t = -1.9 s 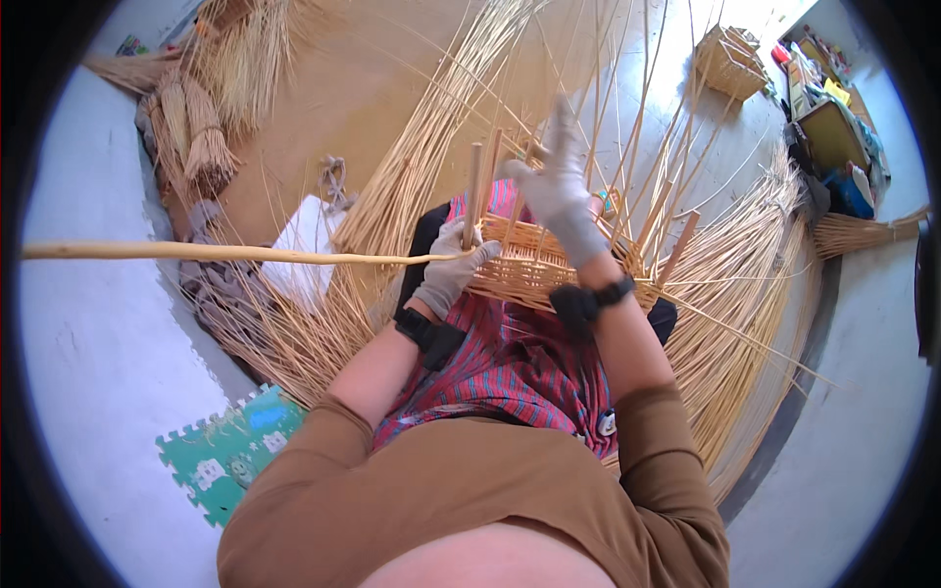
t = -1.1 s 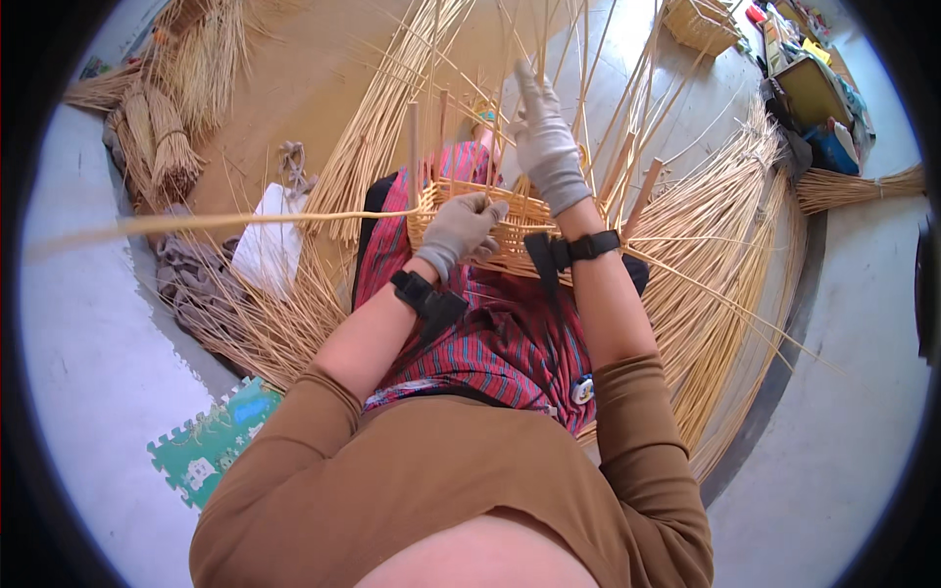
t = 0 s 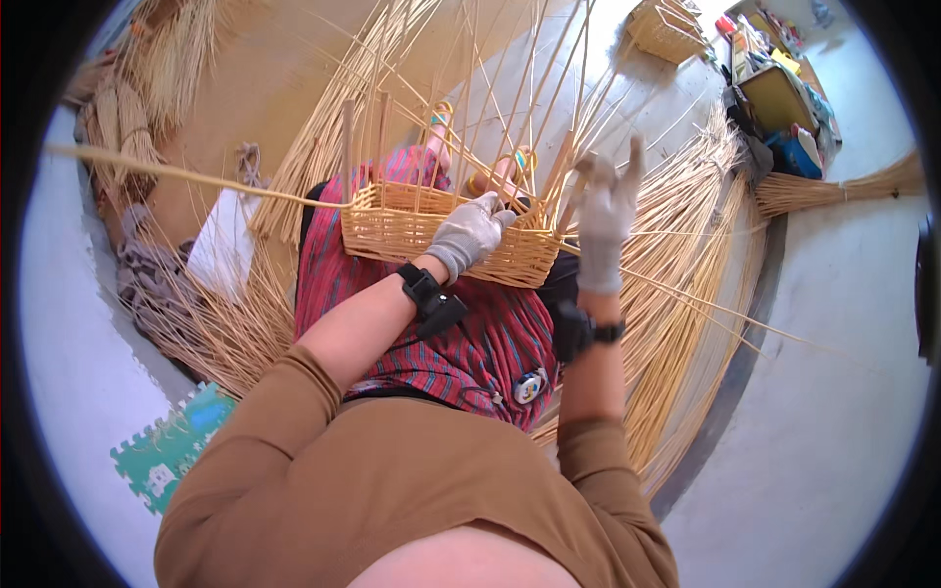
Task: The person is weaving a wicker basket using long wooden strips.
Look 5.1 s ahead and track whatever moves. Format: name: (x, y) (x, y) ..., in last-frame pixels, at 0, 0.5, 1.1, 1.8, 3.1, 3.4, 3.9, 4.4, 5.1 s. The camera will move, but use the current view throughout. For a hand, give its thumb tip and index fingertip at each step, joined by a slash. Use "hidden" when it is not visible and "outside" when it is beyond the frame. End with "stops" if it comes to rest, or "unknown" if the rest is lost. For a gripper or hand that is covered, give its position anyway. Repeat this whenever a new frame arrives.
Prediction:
partly woven wicker basket: (448, 232) (450, 234) (461, 231) (468, 238) (447, 236) (457, 236) (464, 235) (454, 235) (456, 237)
left hand: (512, 214)/(499, 212) (515, 209)/(508, 208) (398, 230)/(397, 220) (354, 234)/(358, 216) (375, 198)/(379, 199) (368, 195)/(380, 190) (415, 207)/(401, 220) (428, 174)/(404, 166) (487, 206)/(476, 202)
right hand: (575, 178)/(586, 152) (616, 214)/(623, 207) (508, 237)/(504, 224) (304, 268)/(303, 257) (392, 61)/(386, 43) (534, 245)/(538, 242) (478, 152)/(503, 118) (519, 208)/(523, 194) (567, 177)/(570, 157)

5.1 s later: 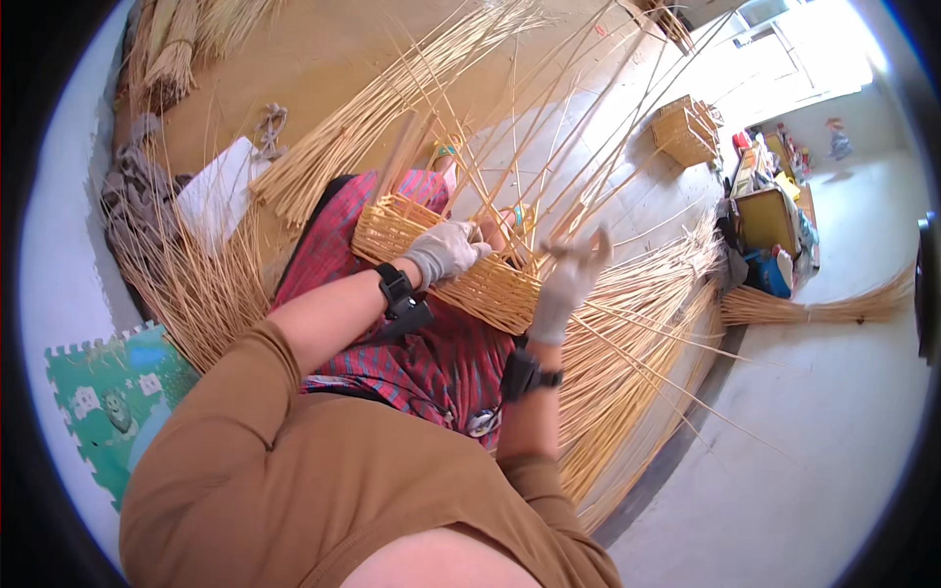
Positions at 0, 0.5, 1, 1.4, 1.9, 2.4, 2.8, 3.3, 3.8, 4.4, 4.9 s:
partly woven wicker basket: (448, 268) (459, 269) (451, 261) (462, 279) (575, 314) (562, 333) (462, 266) (452, 257) (464, 271) stops
small white tape measure: (482, 423) (482, 423) (482, 423) (482, 423) (482, 423) (482, 423) (482, 423) (482, 423) (478, 422) (562, 265) (623, 236)
left hand: (490, 248)/(479, 241) (529, 252)/(537, 200) (517, 296)/(531, 288) (394, 184)/(394, 197) (569, 377)/(549, 379) (543, 294)/(516, 300) (402, 173)/(382, 144) (502, 319)/(543, 264) (466, 379)/(472, 373) (494, 216)/(490, 230) (417, 93)/(422, 92)
right hand: (570, 244)/(577, 228) (596, 296)/(603, 301) (573, 281)/(589, 271) (602, 249)/(582, 251) (689, 307)/(678, 315) (690, 284)/(677, 297) (579, 224)/(583, 237) (570, 287)/(570, 292) (452, 416)/(490, 394) (553, 277)/(561, 249) (615, 225)/(621, 233)

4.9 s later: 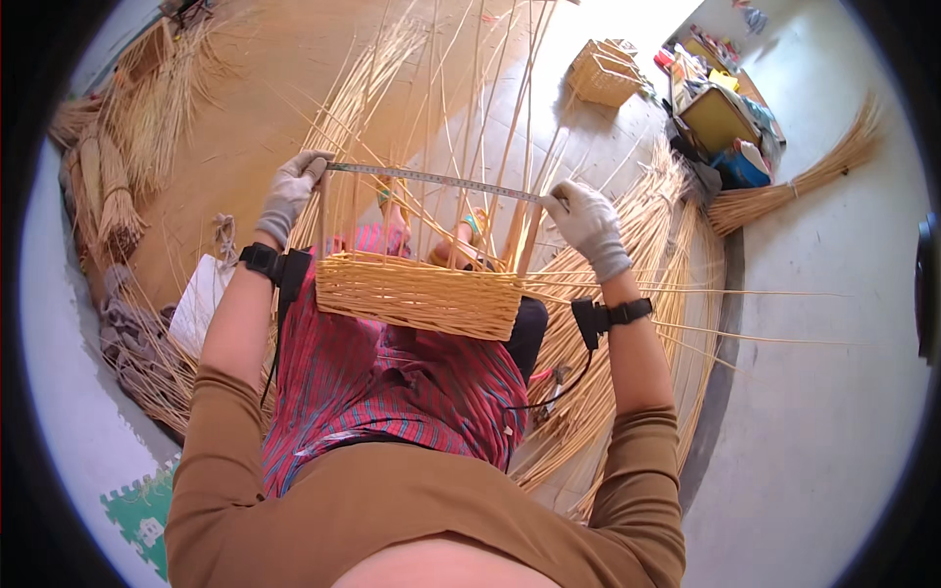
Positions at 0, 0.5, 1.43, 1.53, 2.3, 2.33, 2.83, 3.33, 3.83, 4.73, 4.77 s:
partly woven wicker basket: (419, 294) (419, 294) (437, 301) (435, 300) (378, 219) (384, 213) (497, 220) (463, 234) (445, 236) (421, 278) (419, 279)
small white tape measure: (559, 204) (570, 208) (482, 430) stops
left hand: (327, 161)/(332, 157) (329, 161)/(336, 159) (372, 208)/(365, 198) (454, 262)/(461, 228) (312, 180)/(290, 135) (306, 186)/(280, 138) (432, 201)/(372, 94) (451, 178)/(455, 200) (410, 184)/(424, 197) (367, 281)/(365, 262) (369, 290)/(366, 270)
right hand: (546, 198)/(558, 202) (559, 203)/(568, 203) (492, 364)/(493, 355) (500, 353)/(500, 347) (461, 311)/(462, 307) (472, 292)/(471, 288) (668, 219)/(681, 196) (521, 204)/(535, 211) (497, 200)/(507, 212) (488, 237)/(511, 224) (501, 225)/(519, 216)

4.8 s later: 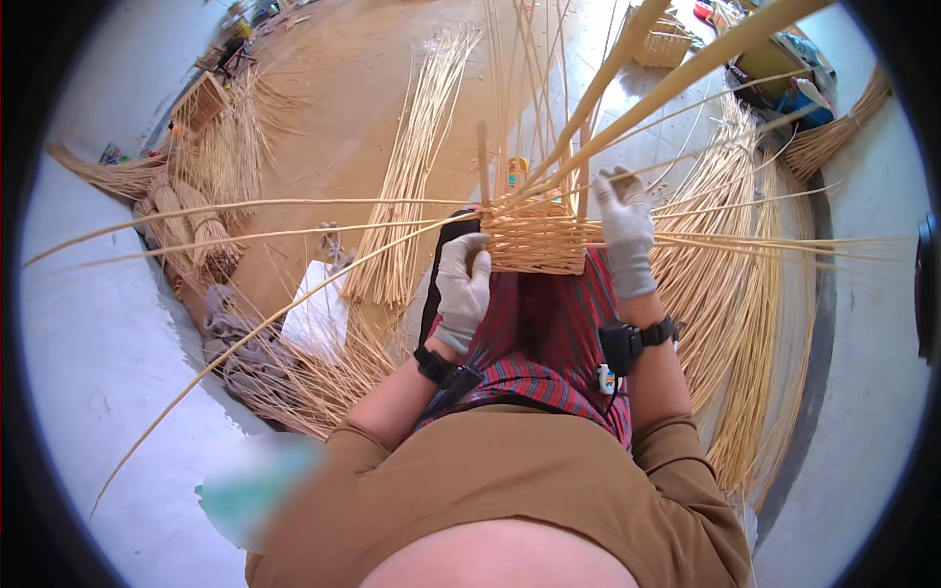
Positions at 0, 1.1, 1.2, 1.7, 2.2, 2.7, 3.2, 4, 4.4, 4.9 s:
left hand: (487, 251)/(482, 233) (532, 221)/(535, 226) (524, 224)/(525, 226) (486, 238)/(482, 228) (476, 249)/(467, 239) (519, 236)/(508, 201) (522, 243)/(510, 222) (518, 228)/(506, 220) (519, 226)/(510, 214) (533, 271)/(521, 243)
right hand: (599, 172)/(612, 163) (533, 127)/(530, 92) (556, 143)/(551, 113) (518, 261)/(511, 254) (439, 285)/(435, 259) (503, 262)/(497, 252) (603, 227)/(593, 226) (504, 156)/(497, 125) (566, 165)/(574, 140) (649, 195)/(643, 197)

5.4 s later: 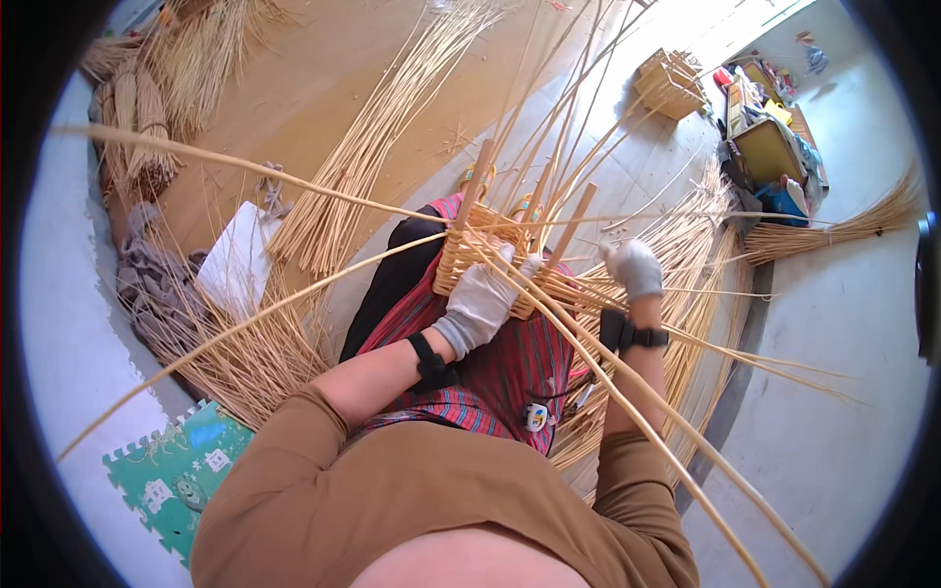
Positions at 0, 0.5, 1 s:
left hand: (508, 286)/(533, 253) (472, 263)/(474, 225) (472, 274)/(471, 238)
right hand: (602, 238)/(612, 240) (508, 288)/(527, 278) (584, 267)/(579, 271)

